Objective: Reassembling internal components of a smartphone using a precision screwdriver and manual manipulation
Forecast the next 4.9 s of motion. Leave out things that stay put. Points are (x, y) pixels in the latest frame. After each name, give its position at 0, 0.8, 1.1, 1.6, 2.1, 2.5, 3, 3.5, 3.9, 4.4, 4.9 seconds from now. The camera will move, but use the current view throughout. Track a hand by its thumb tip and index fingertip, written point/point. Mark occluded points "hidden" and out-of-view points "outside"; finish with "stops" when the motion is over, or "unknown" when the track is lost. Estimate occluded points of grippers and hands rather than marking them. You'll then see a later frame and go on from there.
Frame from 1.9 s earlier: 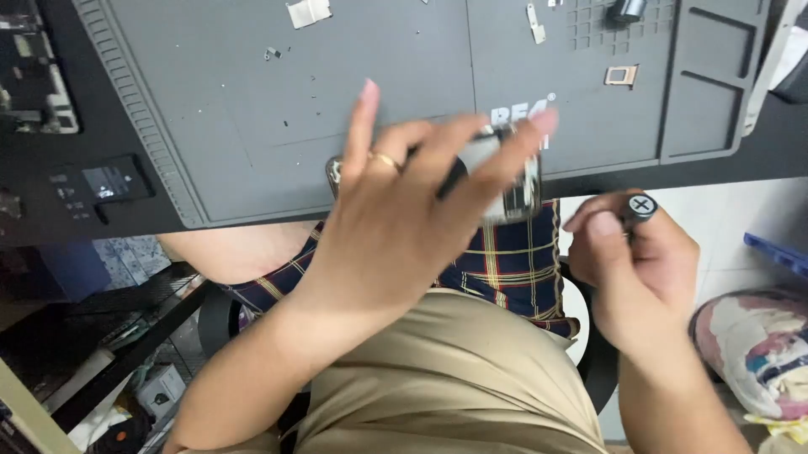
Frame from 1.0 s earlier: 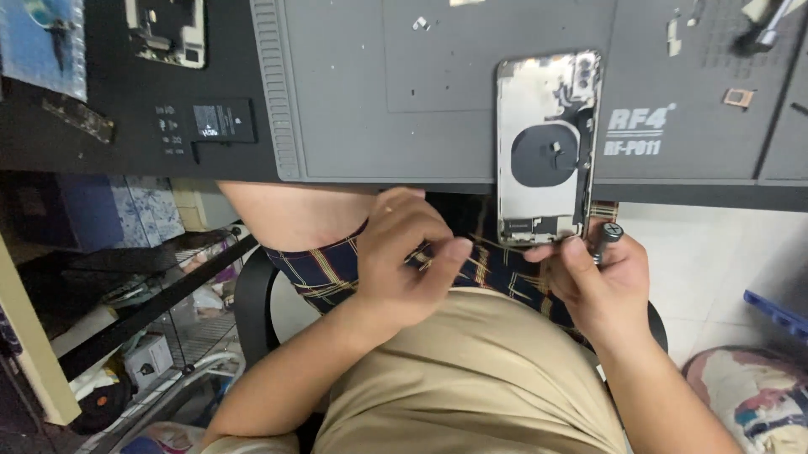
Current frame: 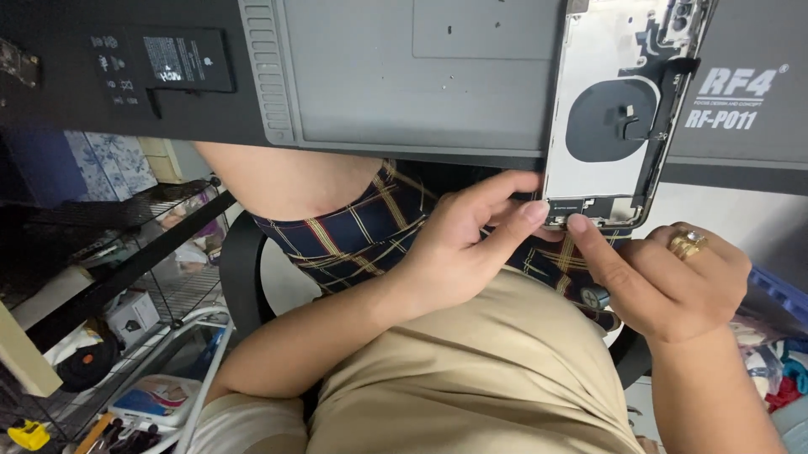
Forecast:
gray precision screwdriver: (598, 299) (756, 334) (673, 271) (435, 90) (323, 83) (350, 42) (671, 272) (691, 373) (730, 406) (721, 406) (726, 296)
left hand: (543, 212)/(556, 192) (495, 206)/(517, 181) (423, 175)/(427, 171) (405, 175)/(417, 165) (403, 179)/(416, 154) (410, 181)/(414, 170) (402, 255)/(413, 222) (540, 365)/(536, 329) (582, 388)/(590, 362) (582, 385)/(587, 355) (533, 296)/(533, 257)
right hand: (606, 228)/(571, 225) (802, 373)/(733, 268) (768, 277)/(741, 279) (404, 84)/(424, 51) (300, 90)/(320, 43) (317, 45)/(358, 5) (683, 266)/(604, 274) (614, 329)/(644, 341) (646, 339)/(712, 368) (627, 336)/(698, 360) (772, 314)/(726, 277)

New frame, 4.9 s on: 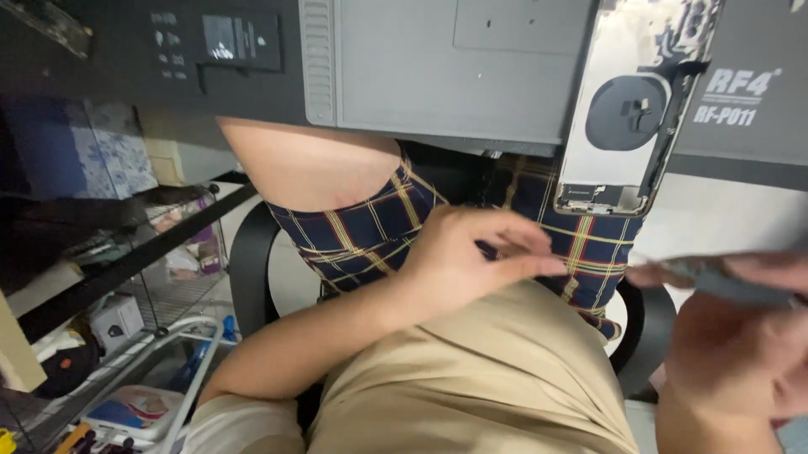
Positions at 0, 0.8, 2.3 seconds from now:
open smartphone housing: (634, 101) (634, 101) (617, 109)
gray precision screwdriver: (732, 282) (657, 245) (604, 236)
left hand: (558, 275)/(555, 242) (557, 242)/(560, 184) (543, 181)/(559, 191)
right hand: (776, 294)/(730, 266) (662, 246)/(653, 225) (584, 259)/(623, 234)

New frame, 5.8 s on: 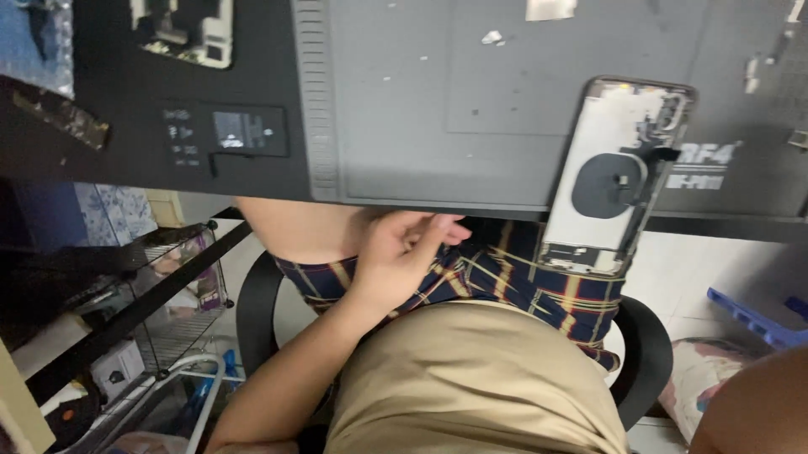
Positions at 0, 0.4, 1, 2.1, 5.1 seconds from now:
gray precision screwdriver: hidden hidden (619, 291) (661, 377) hidden
small piece of masking tape: hidden hidden (491, 263) (587, 359) (278, 51)
left hand: (447, 221)/(460, 218) (453, 290)/(468, 277) (501, 287)/(504, 273) (574, 359)/(592, 340) (264, 85)/(299, 76)

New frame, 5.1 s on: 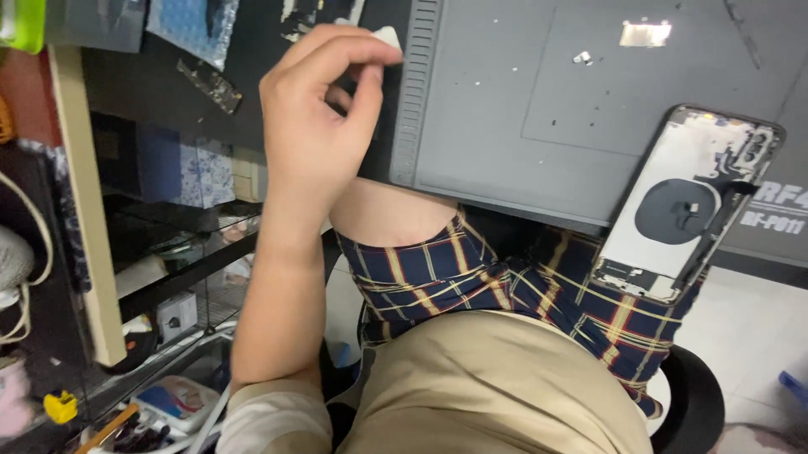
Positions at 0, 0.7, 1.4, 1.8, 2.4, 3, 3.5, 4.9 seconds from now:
gray precision screwdriver: hidden (676, 79) (541, 82) (726, 187) outside outside outside outside
small piece of masking tape: (386, 39) (391, 58) hidden hidden (381, 60) stops
left hand: (368, 67)/(399, 62) (365, 98)/(390, 74) (374, 72)/(381, 48) unknown

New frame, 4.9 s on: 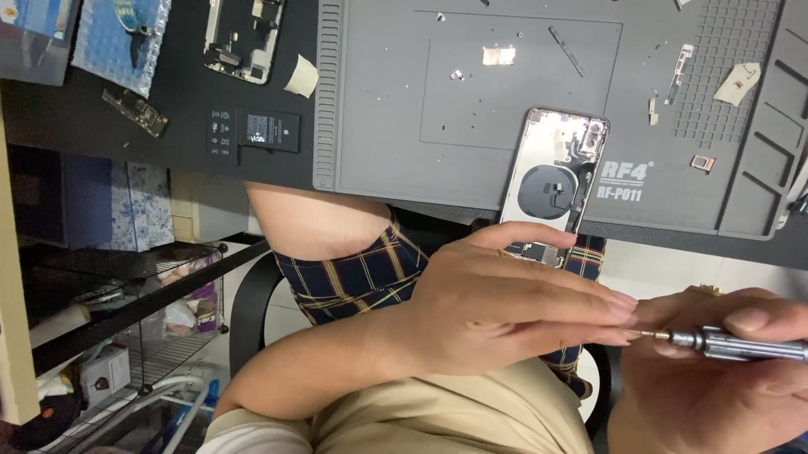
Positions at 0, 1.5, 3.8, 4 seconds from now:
open smartphone housing: (553, 187) (541, 183) (500, 182) (504, 180)
gray precision screwdriver: (739, 346) (564, 297) hidden (537, 282)
left hand: (603, 335)/(620, 310) (491, 272)/(507, 234) (498, 258)/(500, 249) (500, 258)/(504, 250)
right hand: (791, 370)/(737, 328) (559, 310)/(586, 325) unknown

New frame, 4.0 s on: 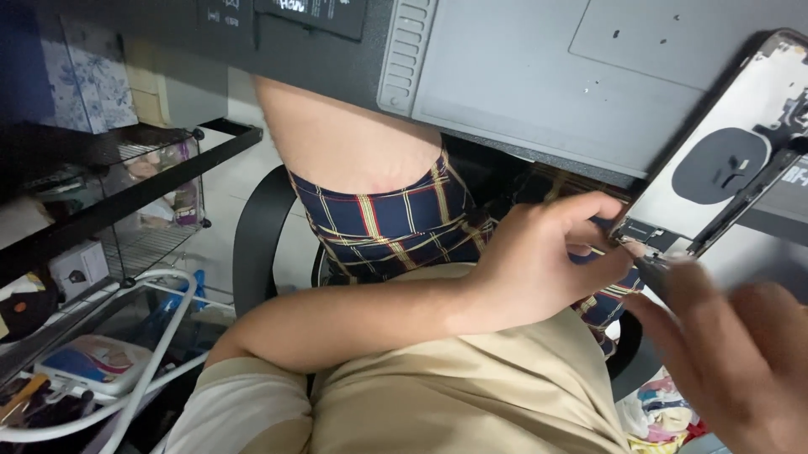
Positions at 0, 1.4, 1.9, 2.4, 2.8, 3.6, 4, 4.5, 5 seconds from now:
open smartphone housing: (722, 158) (717, 163) (728, 155) (743, 176) stops
gray precision screwdriver: (659, 280) (666, 291) (686, 152) outside outside (801, 273) outside outside outside
left hand: (632, 252)/(628, 235) (633, 252)/(621, 234) (641, 261)/(633, 211) (631, 299)/(630, 271) (615, 316)/(625, 285) (622, 320)/(619, 244) (700, 419)/(721, 380) (695, 413)/(713, 387) (692, 404)/(697, 366)

